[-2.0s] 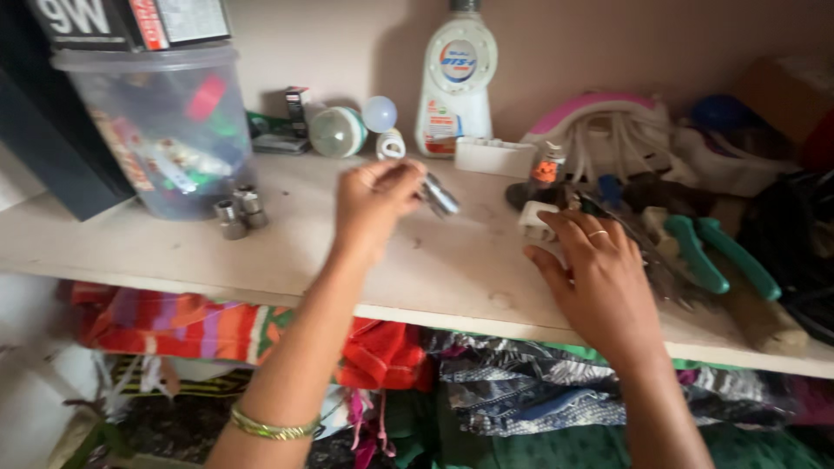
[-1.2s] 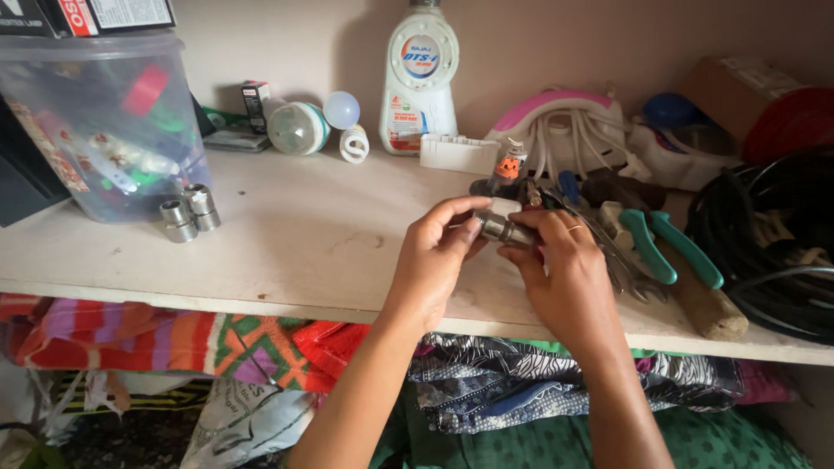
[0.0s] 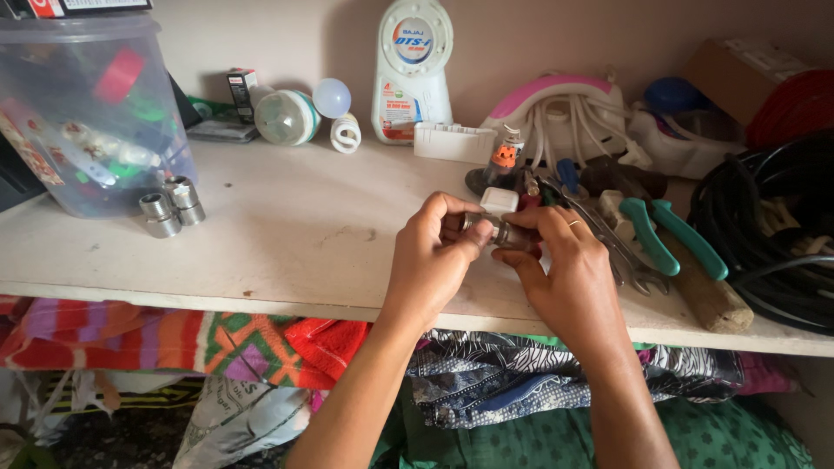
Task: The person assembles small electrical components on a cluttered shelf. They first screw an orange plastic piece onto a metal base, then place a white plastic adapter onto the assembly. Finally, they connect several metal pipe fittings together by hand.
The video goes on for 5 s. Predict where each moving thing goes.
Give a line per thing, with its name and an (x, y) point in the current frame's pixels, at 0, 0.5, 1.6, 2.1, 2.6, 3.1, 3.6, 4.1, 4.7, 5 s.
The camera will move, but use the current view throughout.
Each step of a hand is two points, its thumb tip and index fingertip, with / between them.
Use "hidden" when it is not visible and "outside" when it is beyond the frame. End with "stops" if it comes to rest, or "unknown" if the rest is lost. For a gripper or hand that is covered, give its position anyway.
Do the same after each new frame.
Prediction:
long steel pipe fitting: (500, 232) (498, 216) (493, 221) (495, 236) (491, 240) (489, 242) (485, 242) (490, 241) stops
long steel pipe fitting: (185, 201) (185, 201) (185, 201) (185, 201) (185, 201) (185, 201) (178, 196) (397, 207) (459, 221) (453, 225)
left hand: (489, 226)/(481, 217) (502, 232)/(490, 201) (494, 230)/(491, 200) (478, 239)/(491, 195) (372, 192)/(362, 161) (197, 194)/(157, 174) (199, 188)/(185, 176) (404, 205)/(397, 182) (446, 199)/(457, 190) (437, 199)/(453, 193)
right hand: (506, 253)/(518, 220) (512, 241)/(519, 209) (519, 237)/(502, 193) (509, 244)/(504, 210) (502, 240)/(517, 218) (503, 245)/(512, 207) stops

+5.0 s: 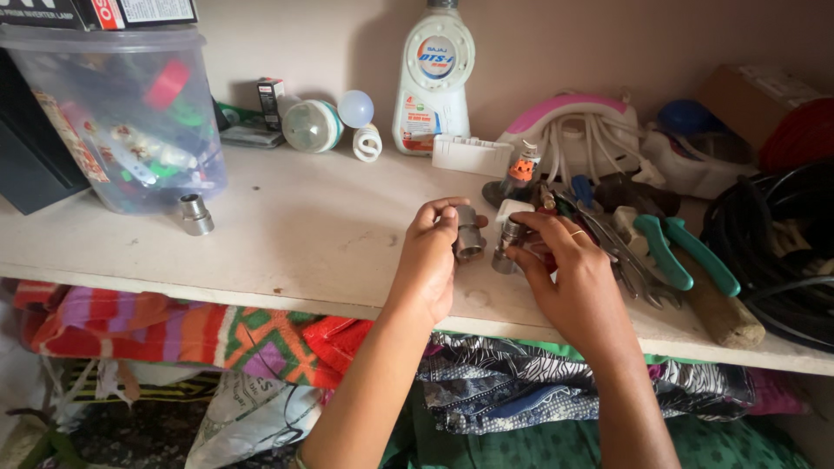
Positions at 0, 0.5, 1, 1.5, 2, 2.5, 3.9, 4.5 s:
long steel pipe fitting: (508, 246) (509, 261) (509, 261) (509, 261) (509, 261) (509, 261) (522, 250) (528, 244)
long steel pipe fitting: (467, 232) (487, 242) (505, 244) (513, 234) (523, 242) (541, 225) (501, 236) (504, 238)
left hand: (451, 207)/(466, 202) (482, 217)/(476, 205) (507, 232)/(503, 215) (519, 243)/(515, 222) (509, 227)/(516, 228) (505, 218)/(500, 215) (494, 244)/(493, 215) (500, 249)/(496, 218)
right hand: (513, 252)/(521, 217) (510, 255)/(510, 211) (523, 257)/(524, 236) (540, 254)/(545, 245) (544, 255)/(547, 220) (566, 241)/(580, 220) (528, 245)/(533, 222) (529, 248)/(531, 206)

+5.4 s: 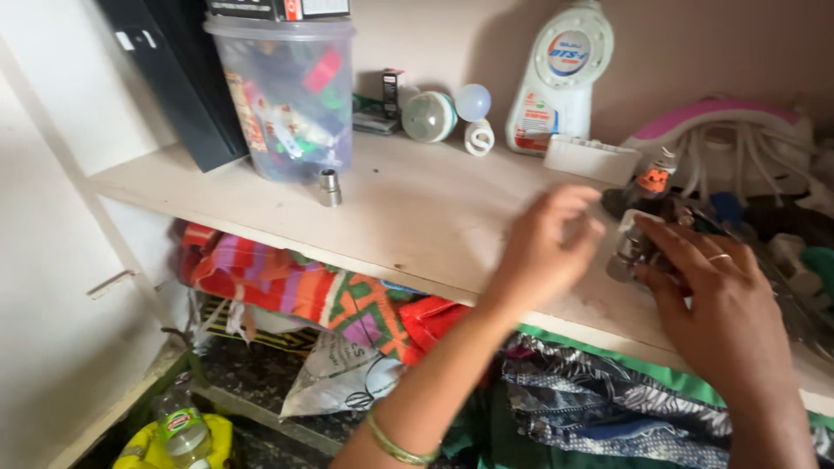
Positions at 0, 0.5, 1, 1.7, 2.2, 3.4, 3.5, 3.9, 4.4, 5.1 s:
long steel pipe fitting: hidden hidden hidden (673, 252) (673, 253) (700, 240) (682, 237) (628, 218) (557, 219) (565, 218)
long steel pipe fitting: (628, 253) (630, 251) (638, 252) (638, 252) (638, 252) (638, 252) (638, 252) (638, 252) (638, 252) (664, 229)
short steel pipe fitting: (330, 188) (326, 182) (366, 184) (600, 235) (608, 240) (644, 244) stops
left hand: (596, 227)/(595, 197) (344, 181)/(307, 151) (382, 188)/(375, 173) (587, 246)/(599, 215) (588, 248)/(599, 219) (626, 213)/(615, 205) (651, 229)/(628, 199) (640, 233)/(634, 204) (546, 194)/(545, 204) (570, 199)/(557, 204)
right hand: (643, 269)/(642, 218) (650, 268)/(654, 217) (656, 268)/(659, 213) (665, 266)/(689, 211) (657, 270)/(691, 211) (690, 263)/(735, 211) (668, 263)/(714, 205) (628, 249)/(667, 199) (670, 229)/(695, 202) (631, 249)/(674, 197)

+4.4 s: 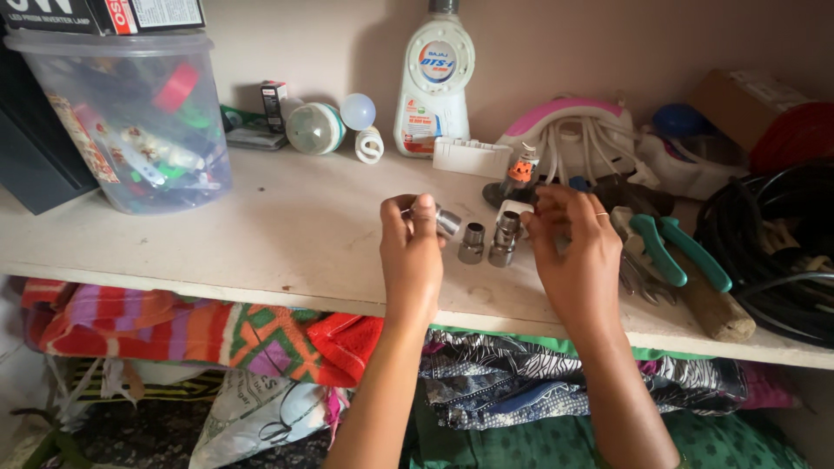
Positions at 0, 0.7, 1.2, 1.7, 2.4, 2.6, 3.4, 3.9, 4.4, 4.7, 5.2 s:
long steel pipe fitting: (437, 220) (444, 218) (443, 215) (509, 223) (484, 224) (475, 223) (491, 224) (492, 223) (487, 219) (482, 217) (476, 230)
long steel pipe fitting: (504, 238) (522, 219) (635, 210) (587, 234) (564, 233) (568, 234) (558, 237) (560, 238) (549, 240) (544, 233) (539, 243)
left hand: (426, 197)/(428, 206) (448, 200)/(439, 205) (451, 202)/(442, 204) (515, 207)/(509, 207) (492, 210)/(478, 212) (483, 208)/(472, 210) (500, 209)/(488, 209) (508, 217)/(493, 211) (494, 207)/(486, 212) (482, 204)/(479, 203) (456, 207)/(470, 205)
right hand: (530, 217)/(545, 192) (503, 239)/(529, 189) (671, 197)/(629, 176) (562, 240)/(574, 216) (554, 248)/(560, 220) (558, 246)/(564, 220) (552, 249)/(554, 221) (558, 242)/(560, 224) (547, 240)/(543, 249) (542, 250)/(548, 207) (532, 258)/(546, 217)

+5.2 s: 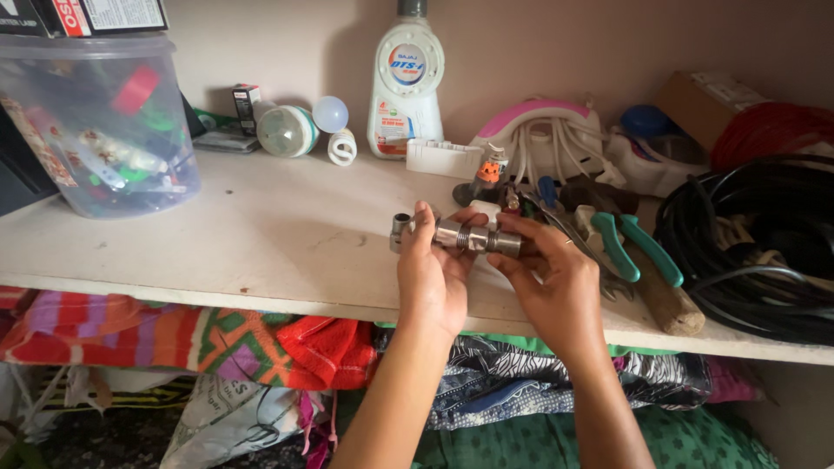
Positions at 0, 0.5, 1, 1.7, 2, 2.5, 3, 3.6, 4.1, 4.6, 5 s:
right hand: (492, 257)/(504, 217) (501, 245)/(511, 223) (501, 252)/(514, 222) (501, 253)/(509, 214) (511, 241)/(523, 226) (504, 242)/(513, 240) (487, 257)/(503, 227) (490, 258)/(503, 225) (484, 259)/(505, 227) (483, 261)/(501, 220) (491, 250)/(505, 226)

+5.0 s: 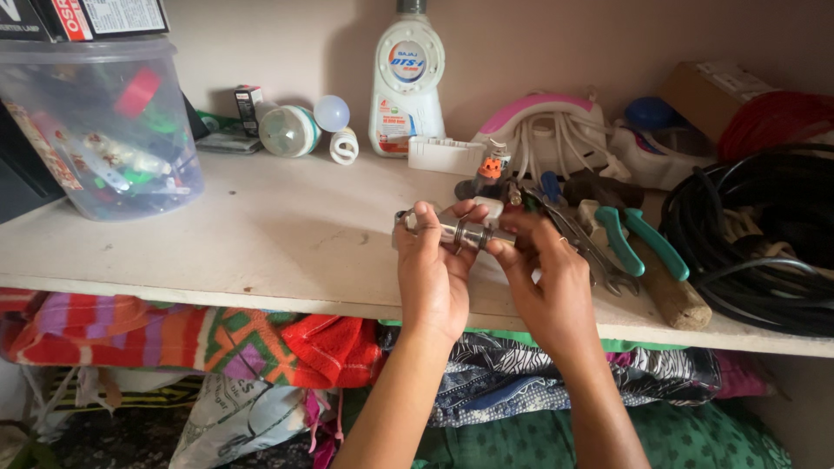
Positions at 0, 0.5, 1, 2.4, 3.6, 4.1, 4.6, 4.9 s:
right hand: (493, 245)/(507, 221) (493, 244)/(507, 224) (488, 248)/(510, 224) (476, 266)/(508, 229) stops

